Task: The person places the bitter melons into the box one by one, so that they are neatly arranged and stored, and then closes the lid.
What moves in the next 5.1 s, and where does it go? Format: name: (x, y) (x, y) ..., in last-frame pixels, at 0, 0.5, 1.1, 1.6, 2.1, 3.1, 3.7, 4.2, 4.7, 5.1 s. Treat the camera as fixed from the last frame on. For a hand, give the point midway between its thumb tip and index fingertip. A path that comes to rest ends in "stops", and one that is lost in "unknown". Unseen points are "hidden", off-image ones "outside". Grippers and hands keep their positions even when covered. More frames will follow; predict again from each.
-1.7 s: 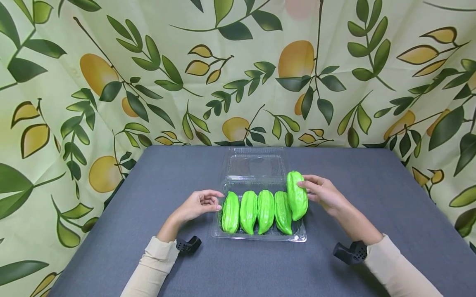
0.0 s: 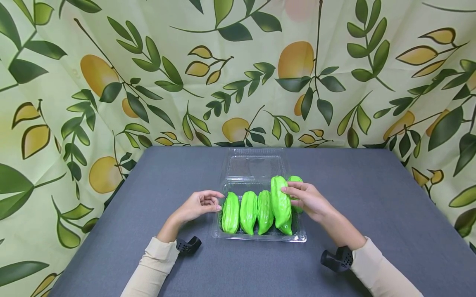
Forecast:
green bitter melon: (280, 201) (274, 204) (266, 206) (260, 206) (254, 206) (244, 203) (240, 206) stops
right hand: (286, 187) (280, 190) (272, 190) (266, 192) (261, 192) (249, 190) (246, 192) stops

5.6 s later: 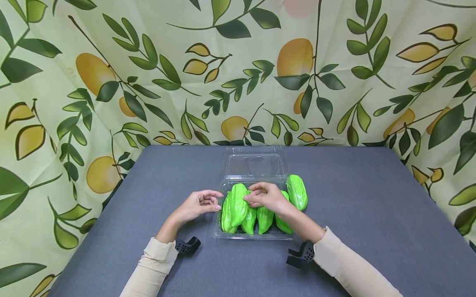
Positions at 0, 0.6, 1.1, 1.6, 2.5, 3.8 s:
right hand: (249, 195) (256, 195) (266, 191) (275, 188) (291, 179) (308, 175)

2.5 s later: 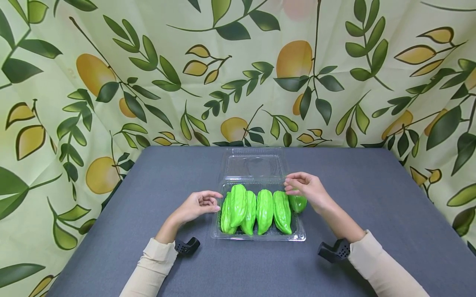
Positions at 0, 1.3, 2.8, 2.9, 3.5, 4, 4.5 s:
green bitter melon: (297, 196) (297, 196) (296, 194) (296, 194) (301, 193) (306, 191) (308, 192)
right hand: (290, 180) (307, 175) (301, 182) (302, 182) (308, 181) (313, 178) (315, 179)

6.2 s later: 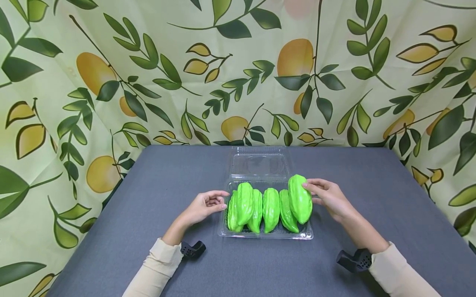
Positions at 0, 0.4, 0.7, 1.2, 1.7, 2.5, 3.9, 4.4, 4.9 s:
green bitter melon: (300, 199) (293, 200) (290, 200) (286, 202) (282, 201) (287, 200) stops
left hand: (228, 203) (229, 203) (229, 203) (229, 203) (229, 203) (233, 202) (232, 174) (233, 170) (234, 170)
right hand: (307, 183) (300, 184) (297, 184) (293, 185) (290, 186) (307, 181) (303, 173) stops

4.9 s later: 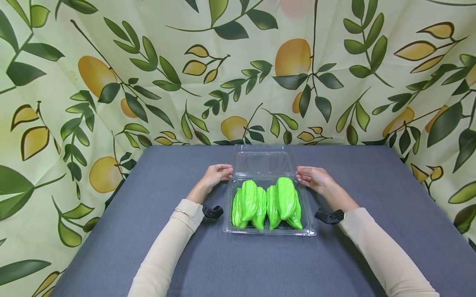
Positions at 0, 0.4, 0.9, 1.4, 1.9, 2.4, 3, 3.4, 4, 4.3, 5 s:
left hand: (234, 169) (234, 168) (234, 167) (233, 167) (233, 168) (233, 168) (231, 161) (231, 159) (230, 162) (230, 164) (230, 169)
right hand: (300, 170) (301, 169) (299, 169) (301, 169) (302, 169) (303, 169) (304, 170) (305, 170) (307, 165) (309, 164) (311, 170)

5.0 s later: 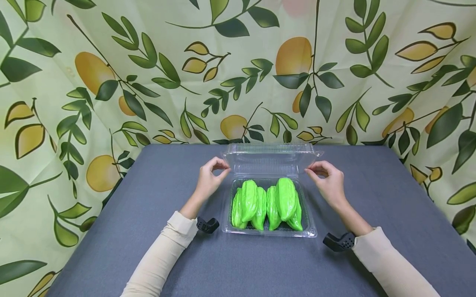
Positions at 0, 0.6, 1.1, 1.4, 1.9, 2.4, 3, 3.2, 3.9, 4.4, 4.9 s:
left hand: (230, 169) (230, 170) (227, 170) (227, 168) (227, 171) (231, 176) (230, 186) (230, 190) (231, 197) stops
right hand: (311, 170) (310, 171) (315, 171) (317, 171) (317, 174) (316, 178) (315, 188) (316, 191) (315, 200) (314, 205) (312, 214)

